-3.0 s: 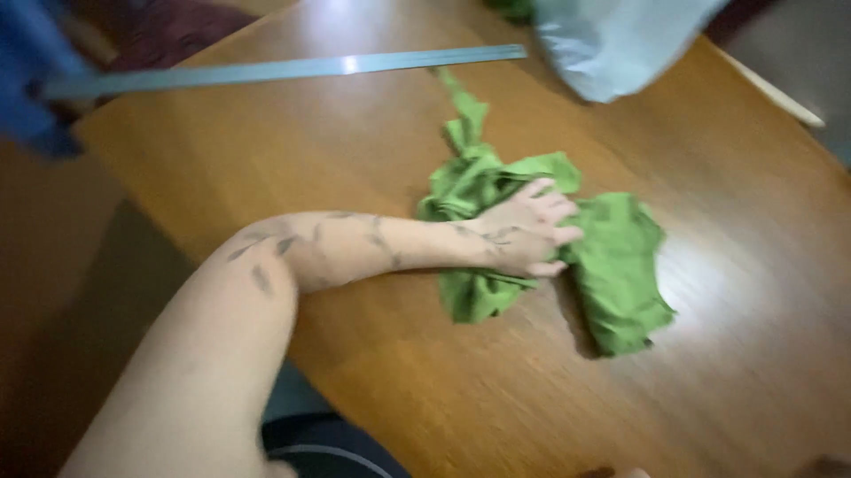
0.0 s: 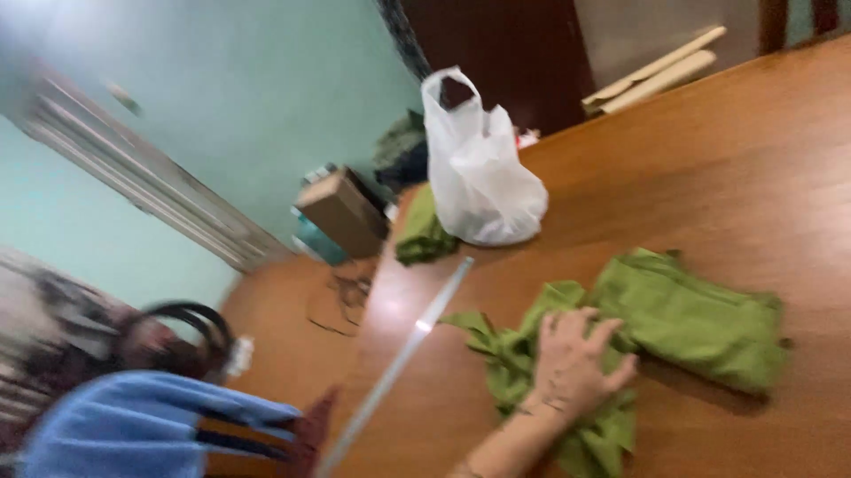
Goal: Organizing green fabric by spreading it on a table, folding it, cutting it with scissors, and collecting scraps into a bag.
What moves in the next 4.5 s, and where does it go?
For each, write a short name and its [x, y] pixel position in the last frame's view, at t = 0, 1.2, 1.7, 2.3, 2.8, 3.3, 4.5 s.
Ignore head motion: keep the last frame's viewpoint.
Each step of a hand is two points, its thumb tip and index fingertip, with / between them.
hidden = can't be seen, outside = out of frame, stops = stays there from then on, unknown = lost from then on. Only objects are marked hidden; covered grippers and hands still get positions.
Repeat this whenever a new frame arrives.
small folded green fabric bundle: [691, 321] [729, 291] [666, 351] [662, 362] [784, 237] [793, 209] [788, 191]
large green fabric piece: [565, 378] [562, 318] [544, 300] [544, 300] [546, 300] [547, 297] [543, 314]
left hand: [634, 359]/[620, 324] [560, 353]/[581, 295] [618, 380]/[630, 324] [606, 377]/[618, 347] [554, 350]/[550, 322] [545, 350]/[543, 318] [540, 316]/[536, 302]

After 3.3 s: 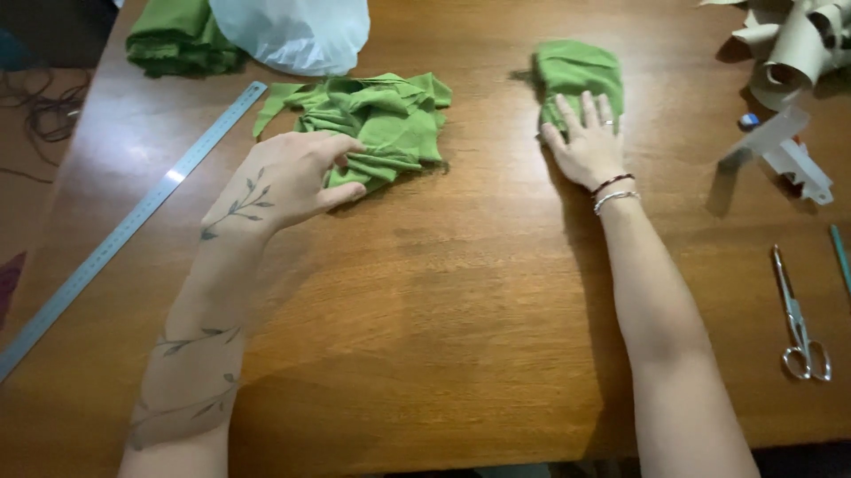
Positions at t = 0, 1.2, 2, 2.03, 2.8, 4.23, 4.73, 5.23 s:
small folded green fabric bundle: [580, 82] [604, 65] stops
large green fabric piece: [372, 126] [362, 149] [352, 118] [350, 116] [339, 123] [526, 225] [509, 311] [413, 328]
left hand: [357, 191]/[359, 156] [353, 157]/[351, 140] [228, 46]/[249, 42] [220, 45]/[240, 41] outside [402, 257]/[408, 242] [210, 302]/[238, 270] [243, 156]/[233, 123]
right hand: [545, 126]/[558, 100] [369, 148]/[366, 140] [431, 100]/[412, 54] [440, 96]/[417, 55] outside outside unknown

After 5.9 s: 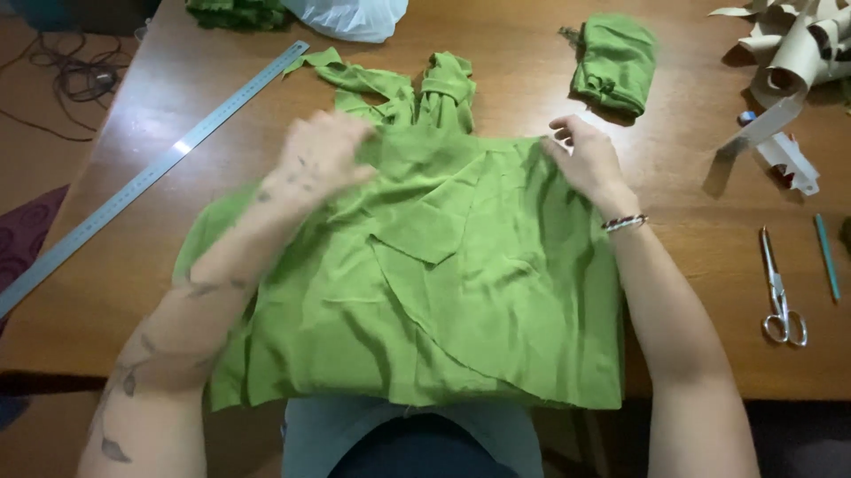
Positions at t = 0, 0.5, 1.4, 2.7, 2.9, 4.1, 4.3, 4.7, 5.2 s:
bunch of green fabric scraps: [423, 93] [427, 89] [487, 66] [488, 67] [472, 65] stops
long green fabric strip: hidden hidden hidden hidden hidden outside outside [537, 4] outside
left hand: [371, 176]/[359, 149] [447, 107]/[401, 82] [469, 50]/[454, 40] [479, 41]/[482, 49] outside outside outside outside outside
right hand: [549, 142]/[553, 126] [494, 189]/[503, 157] [493, 193]/[499, 161] [496, 193]/[497, 163] [497, 192]/[498, 163] outside/[565, 4] outside/[602, 11] [600, 86]/[548, 24] outside

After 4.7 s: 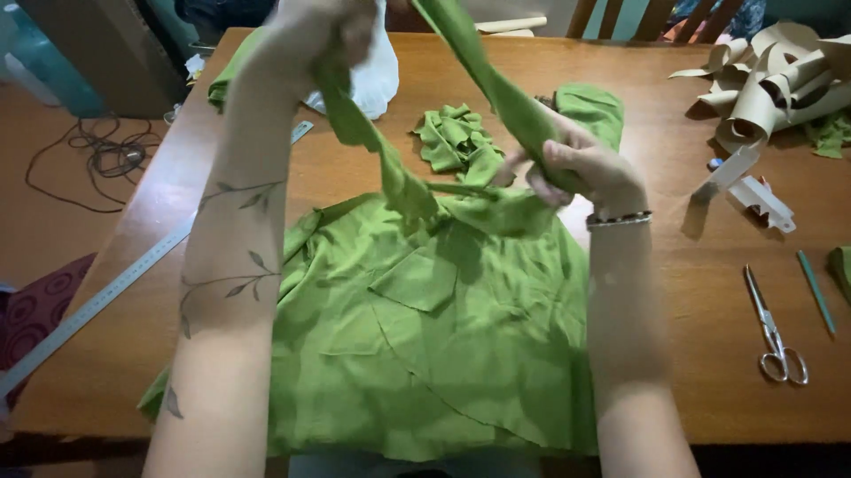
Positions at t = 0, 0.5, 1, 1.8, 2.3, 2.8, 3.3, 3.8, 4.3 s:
long green fabric strip: [492, 86] [523, 79] [485, 98] [508, 196] [472, 243] [554, 239] [551, 217] [596, 258] [585, 238]
left hand: [373, 5]/[379, 17] [216, 21]/[232, 13] [158, 45]/[157, 78] [326, 95]/[332, 84] [503, 194]/[530, 202] [487, 206]/[493, 182] [478, 195]/[464, 212] [488, 200]/[497, 198] [521, 243]/[521, 256]
right hand: [550, 147]/[505, 100] [778, 111]/[764, 53] [818, 103]/[801, 50] unknown

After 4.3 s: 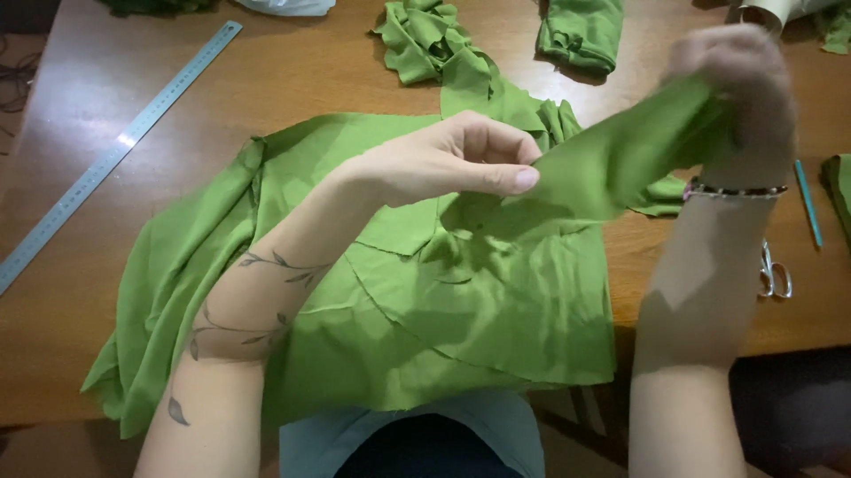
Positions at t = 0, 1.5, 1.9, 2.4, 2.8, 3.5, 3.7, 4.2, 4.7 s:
long green fabric strip: [598, 166] [480, 283] [445, 283] [442, 292] [437, 292] [431, 291] [429, 291] [429, 283] [451, 266]
left hand: [532, 181]/[528, 196] [388, 183]/[395, 183] [387, 242]/[409, 223] [381, 248]/[419, 251] [386, 237]/[377, 219] [370, 253]/[348, 249] [376, 240]/[358, 245] [374, 232]/[382, 219] [441, 231]/[469, 216]
right hand: [706, 78]/[700, 69] [508, 189]/[503, 184] [437, 230]/[418, 201] [478, 205]/[453, 213] [451, 256]/[441, 247] [435, 259]/[439, 250] [438, 263]/[437, 251] [446, 248]/[450, 247] [467, 214]/[470, 215]

